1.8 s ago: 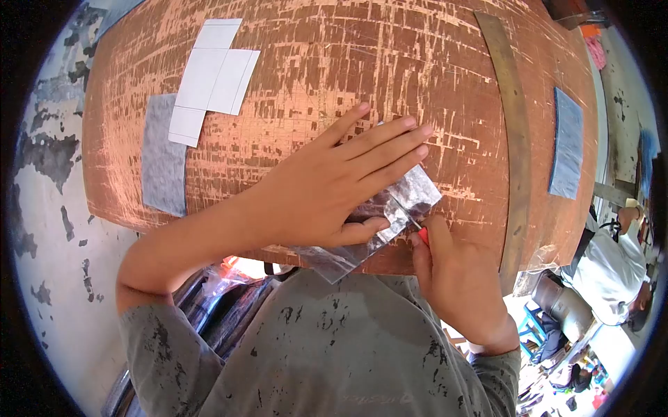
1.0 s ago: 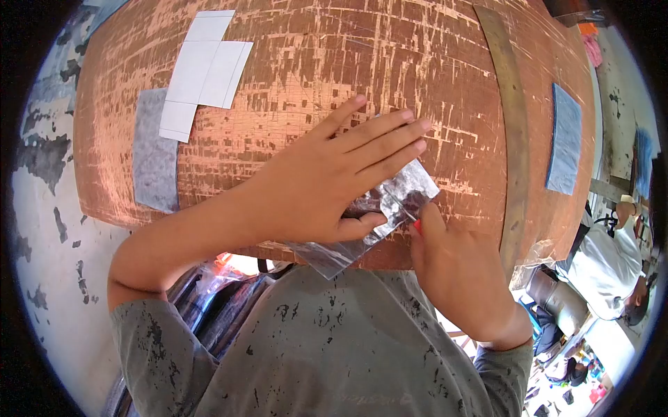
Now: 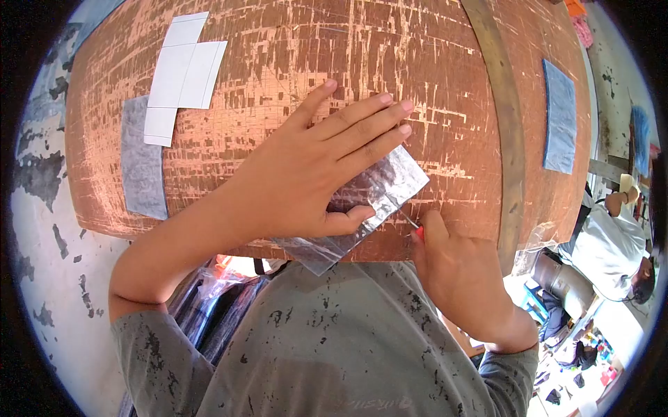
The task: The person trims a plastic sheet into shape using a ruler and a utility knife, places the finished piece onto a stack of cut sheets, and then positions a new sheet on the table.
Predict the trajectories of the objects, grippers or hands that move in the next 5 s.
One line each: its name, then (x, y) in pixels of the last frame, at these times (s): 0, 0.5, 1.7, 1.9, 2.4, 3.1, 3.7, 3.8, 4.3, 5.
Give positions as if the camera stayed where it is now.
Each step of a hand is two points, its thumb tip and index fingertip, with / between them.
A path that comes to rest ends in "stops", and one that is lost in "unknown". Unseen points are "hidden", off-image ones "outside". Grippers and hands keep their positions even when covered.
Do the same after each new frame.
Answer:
translucent grey plastic sheet: (355, 194) (354, 193) (356, 197) (355, 197) (353, 195) (351, 194) (333, 163) (330, 160) (335, 149) (315, 148)
left hand: (364, 210)/(402, 127) (363, 212)/(403, 127) (360, 210)/(402, 128) (359, 211)/(404, 127) (360, 211)/(406, 127) (363, 210)/(405, 127) (346, 178)/(363, 84) (348, 170)/(356, 75) (362, 195)/(368, 104) (396, 367)/(412, 298)
right hand: (416, 244)/(432, 242) (421, 248)/(435, 245) (403, 227)/(419, 227) (401, 227)/(418, 227) (408, 228)/(424, 225) (424, 244)/(441, 244) (425, 243)/(442, 241) (431, 252)/(445, 243) (466, 267)/(472, 260) (437, 278)/(409, 270)

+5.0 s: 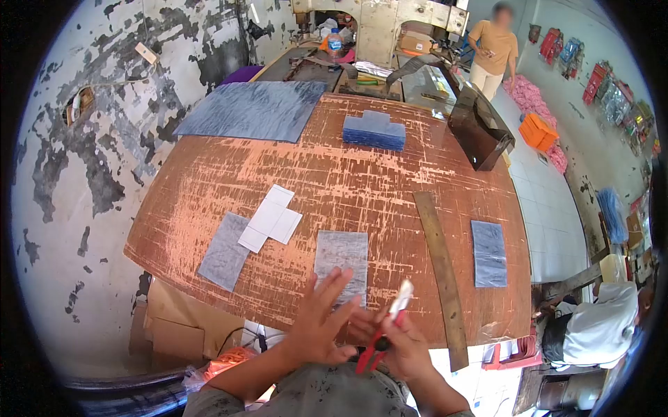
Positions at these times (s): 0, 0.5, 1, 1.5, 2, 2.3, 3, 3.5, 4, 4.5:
long brass ruler: (444, 278) (444, 278) (444, 278) (444, 278) (444, 278) (444, 278) (444, 278) (448, 271) (447, 281) (378, 277)
left hand: (365, 352)/(368, 301) (364, 382)/(377, 326) (367, 375)/(383, 323) (359, 346)/(364, 294) (327, 308)/(333, 272) (346, 308)/(341, 272) (347, 298)/(347, 255) (360, 317)/(370, 284) (346, 302)/(346, 262) (348, 300)/(330, 253)
right hand: (385, 317)/(372, 315) (369, 333)/(357, 325) (370, 328)/(359, 320) (394, 318)/(382, 318) (406, 320)/(394, 320) (404, 322)/(395, 314) (422, 319)/(433, 311) (441, 358)/(470, 342) (437, 377)/(454, 355) (394, 385)/(411, 356)

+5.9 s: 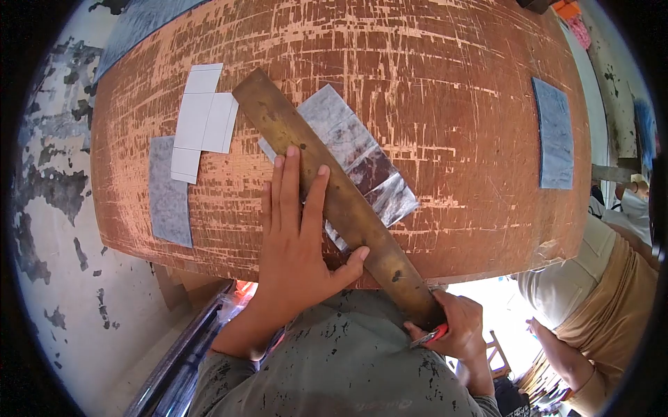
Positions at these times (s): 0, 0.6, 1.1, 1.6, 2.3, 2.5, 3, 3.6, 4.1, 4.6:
long brass ruler: (336, 198) (341, 199) (339, 199) (338, 199) (324, 185) (320, 181) (323, 181) stops
right hand: (406, 328)/(433, 294) (404, 331)/(431, 293) (405, 329)/(432, 294) (457, 314)/(478, 293) (392, 259)/(400, 235) (393, 259)/(401, 234) (396, 255)/(403, 238) (412, 288)/(426, 277) (399, 255)/(409, 243) (393, 253)/(403, 241)

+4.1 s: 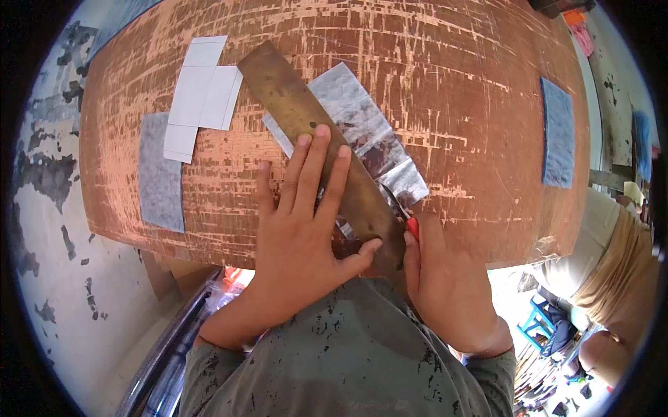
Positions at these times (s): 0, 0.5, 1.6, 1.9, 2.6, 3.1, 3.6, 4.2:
translucent grey plastic sheet: (357, 141) (357, 141) (357, 141) (371, 141) (340, 164) (345, 166) (340, 158) hidden
long brass ruler: (334, 167) (333, 163) (348, 185) (360, 170) (468, 121) (462, 122) stops
left hand: (368, 242)/(341, 146) (367, 244)/(343, 148) (372, 244)/(342, 150) (366, 234)/(313, 138) (350, 237)/(316, 161) (361, 231)/(332, 148) (359, 229)/(343, 152) unknown
right hand: (408, 244)/(418, 232) (402, 241)/(412, 229) (407, 315)/(440, 294) (422, 303)/(453, 283) (490, 251)/(509, 252) (420, 264)/(427, 249) (393, 249)/(407, 244) (393, 247)/(408, 242)

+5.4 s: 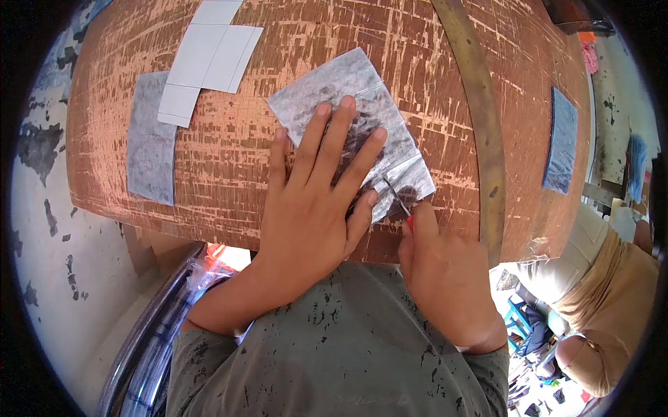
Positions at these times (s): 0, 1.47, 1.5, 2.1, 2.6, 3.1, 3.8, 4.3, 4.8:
right hand: (404, 238)/(418, 231) (408, 262)/(424, 265) (409, 263)/(425, 266) (404, 234)/(414, 226) (401, 235)/(410, 228) (398, 233)/(411, 229) (401, 246)/(418, 249) (405, 258)/(421, 262) (416, 268)/(430, 265)

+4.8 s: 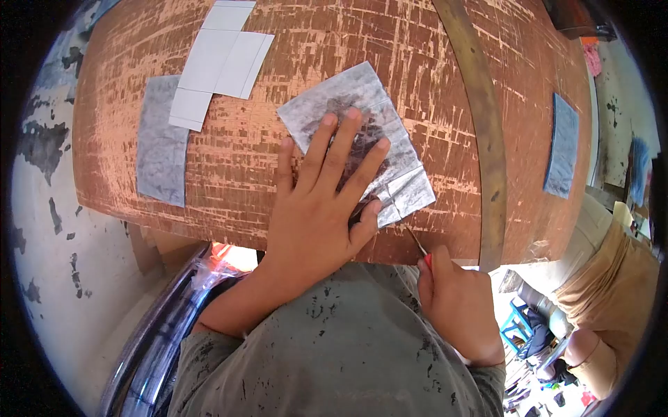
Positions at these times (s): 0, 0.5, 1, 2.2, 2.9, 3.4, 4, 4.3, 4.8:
right hand: (419, 269)/(433, 266) (406, 239)/(415, 234) (402, 237)/(417, 236) (401, 236)/(416, 235) (406, 242)/(420, 243) (420, 266)/(434, 267) (410, 217)/(436, 183) (419, 217)/(440, 194) (432, 198)/(446, 183)

